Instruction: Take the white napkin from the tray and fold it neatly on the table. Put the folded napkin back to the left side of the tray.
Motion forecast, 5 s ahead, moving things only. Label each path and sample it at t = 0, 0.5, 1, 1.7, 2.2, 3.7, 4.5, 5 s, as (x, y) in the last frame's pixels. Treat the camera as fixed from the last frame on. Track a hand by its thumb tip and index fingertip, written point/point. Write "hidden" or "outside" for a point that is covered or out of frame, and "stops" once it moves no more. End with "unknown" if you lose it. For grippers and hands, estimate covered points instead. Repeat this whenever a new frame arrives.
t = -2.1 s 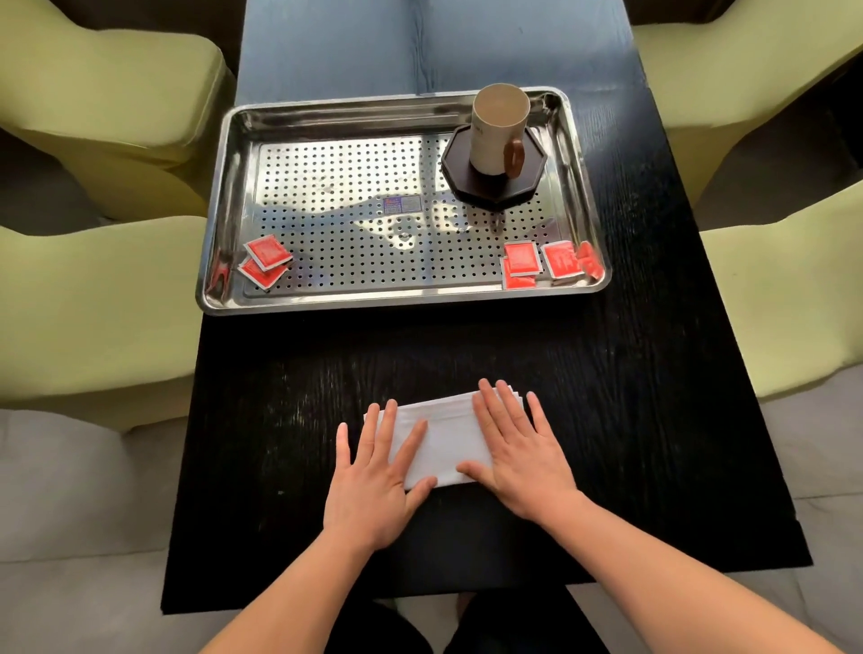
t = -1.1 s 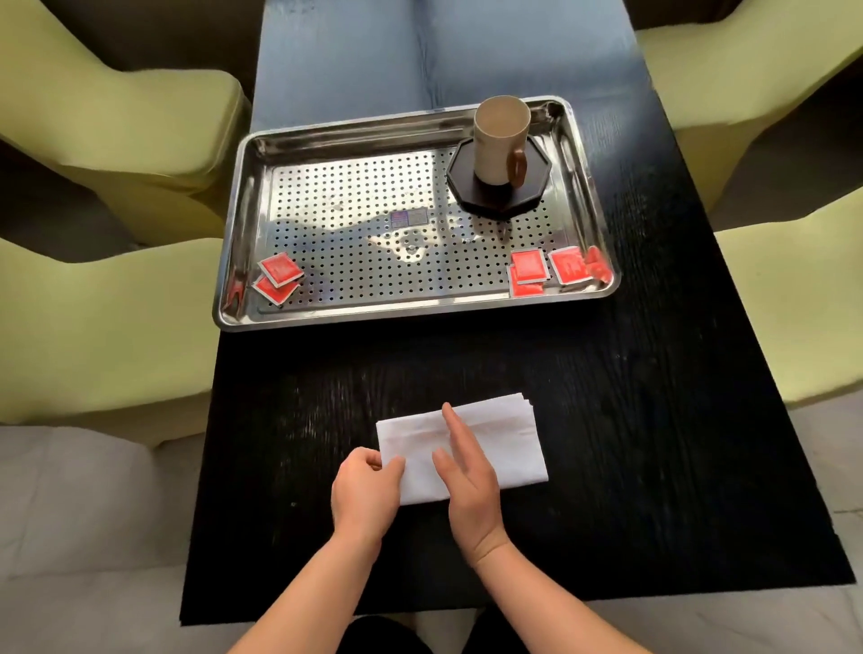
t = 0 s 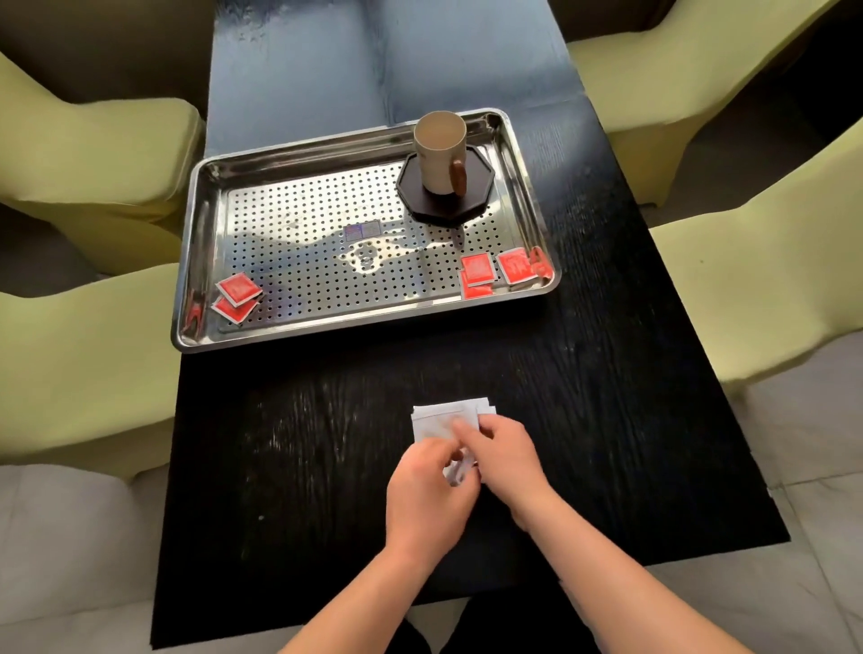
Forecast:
white cloth napkin: (452, 429) (457, 440) (434, 432) (301, 301) (240, 205) (226, 281) stops
perforated steel tray: (363, 232) (363, 232) (363, 232) (363, 232) (363, 232) (359, 234) (361, 308) (359, 329)
cream mug with brown handle: (441, 152) (441, 152) (441, 152) (441, 152) (441, 152) (436, 151) (444, 224) (442, 246)
octagonal wooden saucer: (445, 186) (445, 186) (445, 186) (445, 186) (445, 186) (442, 185) (450, 253) (449, 271)
left hand: (474, 462)/(471, 456) (444, 457)/(402, 427) (418, 438)/(426, 428) (272, 342)/(281, 347) (274, 330)/(280, 334) (275, 341)/(275, 342) (257, 434)/(263, 435) (248, 457)/(251, 463)
right hand: (455, 422)/(458, 449) (473, 442)/(496, 421) (460, 440)/(453, 438) (361, 311)/(358, 304) (292, 217)/(295, 219) (413, 319)/(408, 317) (414, 418)/(406, 416) (401, 447)/(399, 439)

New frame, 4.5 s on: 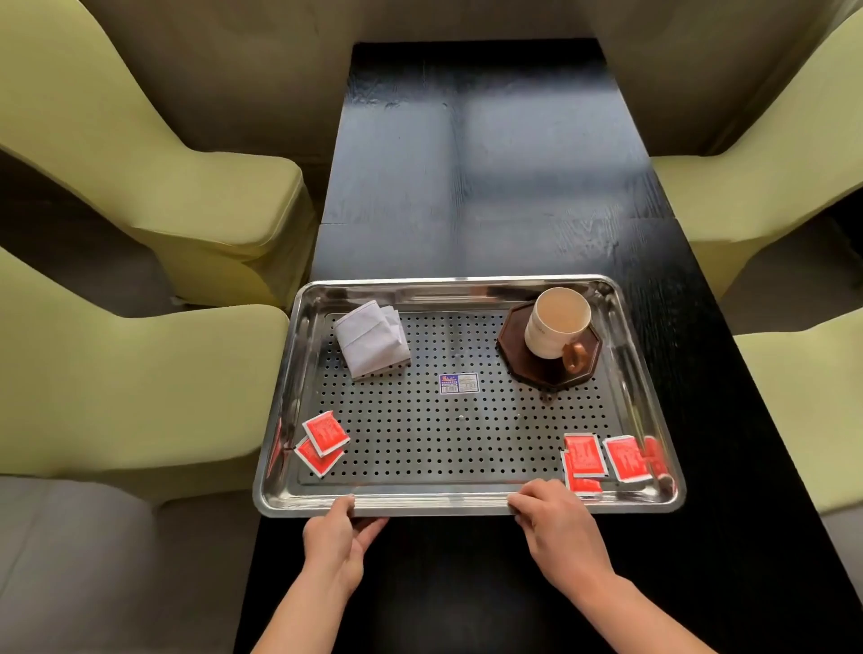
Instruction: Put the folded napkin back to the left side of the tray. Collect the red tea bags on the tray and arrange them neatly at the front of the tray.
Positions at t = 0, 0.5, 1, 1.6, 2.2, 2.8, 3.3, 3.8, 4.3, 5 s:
white cloth napkin: (371, 338) (371, 338) (371, 338) (371, 338) (371, 338) (371, 338) (371, 338) (371, 338) (353, 345) (356, 343)
perforated steel tray: (461, 387) (460, 409) stops
cream mug with brown handle: (557, 324) (558, 346) stops
octagonal wooden saucer: (549, 347) (550, 365) stops
red tea bag: (325, 433) (325, 433) (319, 460) (383, 469) (439, 476) (436, 471) (447, 465) stops
red tea bag: (317, 457) (317, 457) (309, 484) (368, 485) (421, 486) (422, 493) stops
red tea bag: (627, 458) (627, 458) (622, 487) (560, 470) (515, 479) (470, 482) (464, 491) stops
red tea bag: (584, 454) (584, 454) (584, 454) (542, 471) (497, 473) (458, 471) (471, 499) stops
red tea bag: (583, 483) (583, 483) (583, 483) (547, 495) (515, 507) (475, 506) (470, 511) stops
left hand: (355, 503)/(355, 502) (348, 527)/(347, 534) (321, 482)/(318, 458) (392, 485)/(393, 447) (416, 494)/(414, 449) (419, 492)/(422, 461) (415, 480)/(411, 462) (391, 479)/(393, 462) (365, 439)/(339, 410) (346, 359)/(349, 375)
right hand: (518, 514)/(508, 510) (508, 545)/(502, 534) (601, 492)/(611, 452) (535, 496)/(545, 448) (505, 487)/(521, 448) (470, 490)/(479, 464) (471, 498)/(471, 480) (474, 474)/(482, 468) (385, 348)/(403, 358) (389, 356)/(396, 347)

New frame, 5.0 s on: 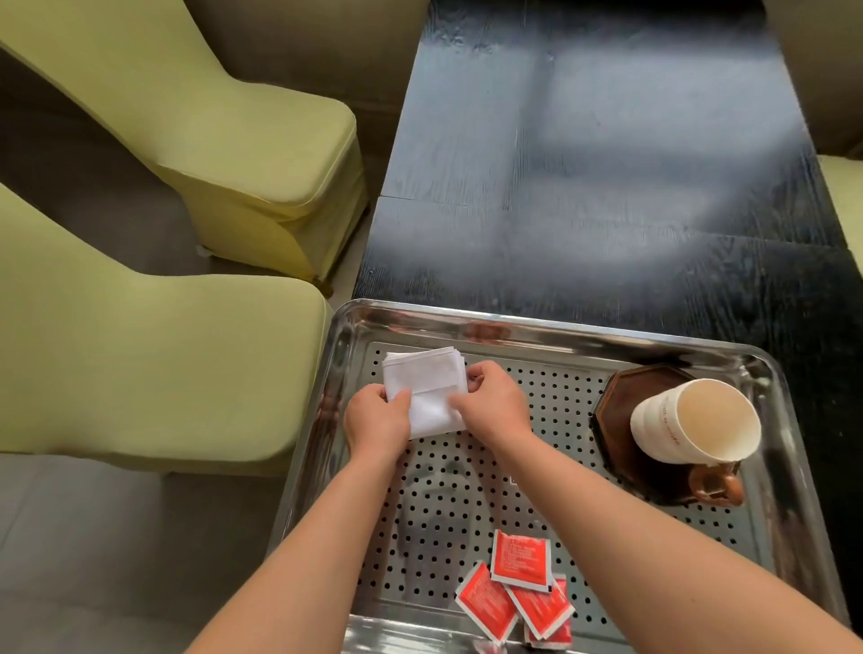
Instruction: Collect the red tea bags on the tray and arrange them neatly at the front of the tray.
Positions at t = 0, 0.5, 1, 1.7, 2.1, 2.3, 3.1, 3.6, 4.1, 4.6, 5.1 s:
white cloth napkin: (426, 390) (434, 393) (427, 392) (431, 393) (429, 393) (417, 385) (407, 380) (387, 368) stops
left hand: (400, 389)/(401, 411) (426, 396)/(417, 382) (401, 366)/(411, 372) (399, 361)/(405, 369) (405, 407)/(401, 378) (392, 398)/(377, 368) (387, 457)/(365, 418) (379, 459)/(358, 412) (389, 460)/(374, 413) (492, 492)/(472, 436) (625, 483)/(595, 429)
right hand: (455, 393)/(463, 379) (467, 387)/(465, 395) (455, 398)/(463, 410) (453, 421)/(460, 399) (463, 375)/(465, 400) (449, 361)/(447, 380) (438, 387)/(449, 389) (417, 380)/(423, 382) (447, 409)/(452, 394) (559, 485)/(561, 472) (717, 512)/(755, 519)

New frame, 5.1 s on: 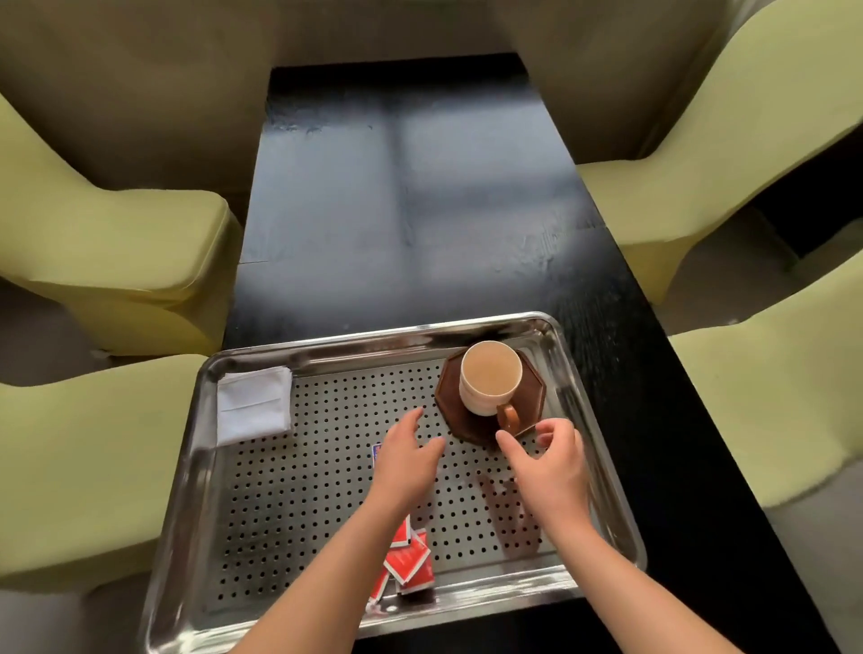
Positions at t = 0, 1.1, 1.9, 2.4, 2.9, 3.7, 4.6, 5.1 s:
cream mug with brown handle: (489, 379) (489, 379) (503, 371) (504, 367) stops
octagonal wooden saucer: (489, 396) (489, 396) (499, 393) stops
red tea bag: (379, 584) (379, 584) (379, 584) (379, 584) (379, 584) (379, 584) (379, 584) (369, 566)
left hand: (440, 435)/(420, 403) (448, 408)/(423, 386) (462, 408)/(436, 375) (461, 413)/(436, 383) (467, 423)/(449, 388) (478, 426)/(464, 388) (343, 556)/(344, 518) (397, 571)/(359, 543)
right hand: (499, 434)/(531, 432) (540, 411)/(549, 402) (531, 446)/(541, 419) (537, 445)/(544, 413) (538, 439)/(546, 406) (542, 444)/(546, 405) (470, 524)/(467, 503) (399, 557)/(415, 535)

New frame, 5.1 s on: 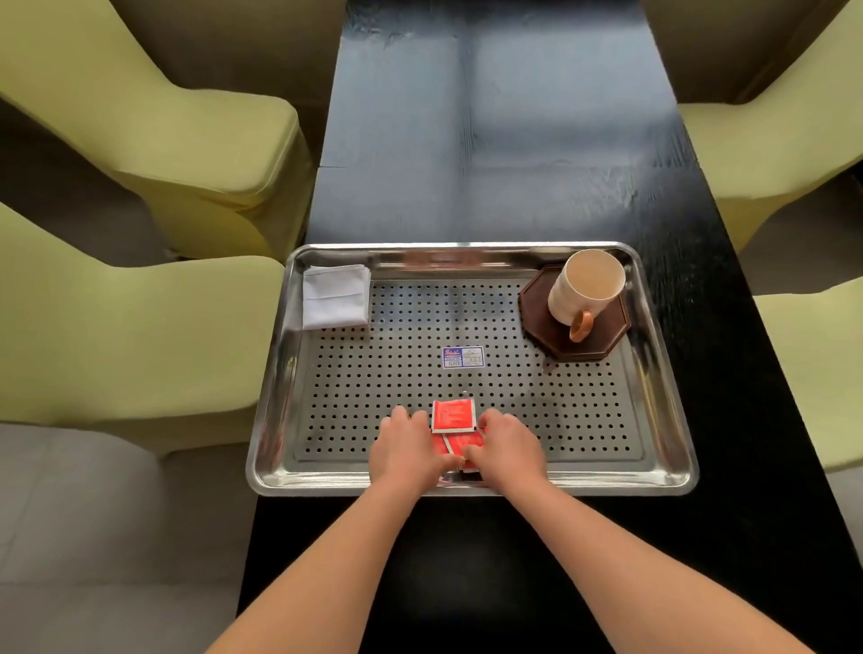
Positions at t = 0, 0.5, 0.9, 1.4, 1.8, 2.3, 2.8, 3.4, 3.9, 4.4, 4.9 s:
red tea bag: (454, 414) (454, 414) (454, 414) (454, 414) (451, 409) (446, 410) (425, 406) (409, 410) (396, 413) stops
red tea bag: (437, 445) (423, 437) (449, 454) (433, 442) (432, 426) stops
red tea bag: (465, 442) (500, 435) (488, 432) (455, 446) stops
red tea bag: (490, 450) (490, 450) (494, 442) (499, 434) (501, 434) (507, 438) hidden hidden (514, 445) (514, 440) (514, 436)
red tea bag: (483, 456) (483, 456) (483, 456) (483, 456) (483, 456) (483, 456) (482, 443) (481, 433) (497, 427) (484, 439) (483, 443)
left hand: (462, 451)/(428, 426) (423, 425)/(419, 418) (461, 470)/(450, 450) (445, 452)/(423, 428) (443, 407)/(446, 375) (448, 413)/(440, 394) (425, 405)/(413, 392) (407, 410)/(396, 402) (389, 428)/(390, 422) (378, 428)/(381, 410) (385, 433)/(390, 399)
right hand: (464, 442)/(479, 427) (512, 421)/(511, 417) (486, 444)/(493, 426) (496, 425)/(497, 409) (490, 432)/(500, 412) (499, 463)/(510, 452) (475, 448)/(472, 419) (478, 442)/(484, 412) (486, 420)/(505, 423) (501, 455)/(491, 448) (505, 439)/(511, 403)

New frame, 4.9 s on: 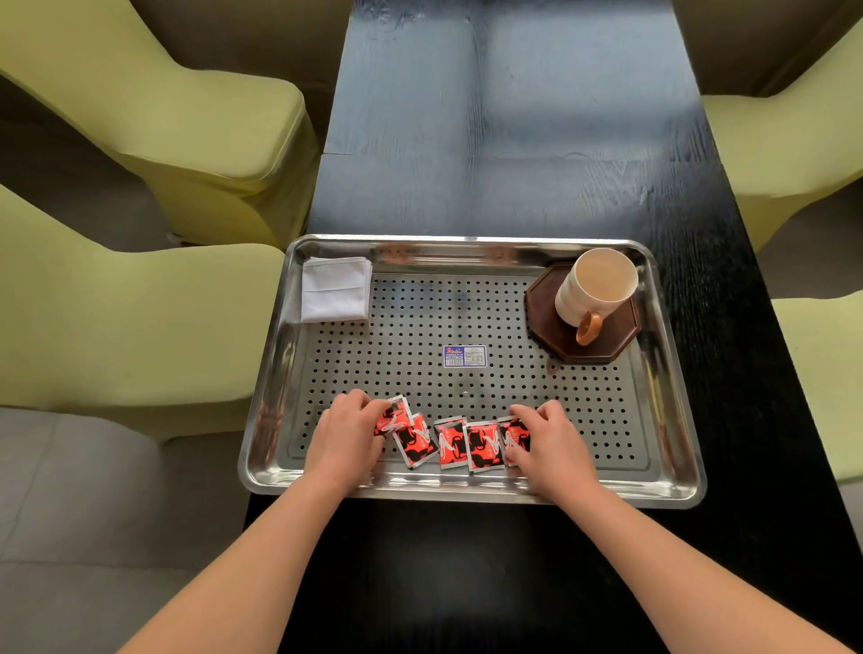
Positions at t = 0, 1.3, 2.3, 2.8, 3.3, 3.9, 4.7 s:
red tea bag: (391, 415) (413, 431) (416, 443) stops
red tea bag: (414, 441) (416, 446) (417, 454) (419, 459) stops
red tea bag: (515, 440) (525, 445) (525, 445) (525, 445) (525, 445) (521, 448) (482, 431)
red tea bag: (483, 445) hidden (478, 452) (472, 450) (453, 446) stops
left hand: (381, 432)/(388, 396) (427, 442)/(400, 417) (426, 458)/(423, 406) (425, 462)/(424, 417) (424, 462)/(421, 416) (401, 448)/(406, 420) (390, 447)/(400, 420)
right hand: (505, 442)/(513, 405) (442, 446)/(443, 412) (480, 466)/(468, 421) (470, 456)/(466, 419) (450, 448)/(450, 416) (513, 450)/(523, 409) (488, 420)/(486, 410)

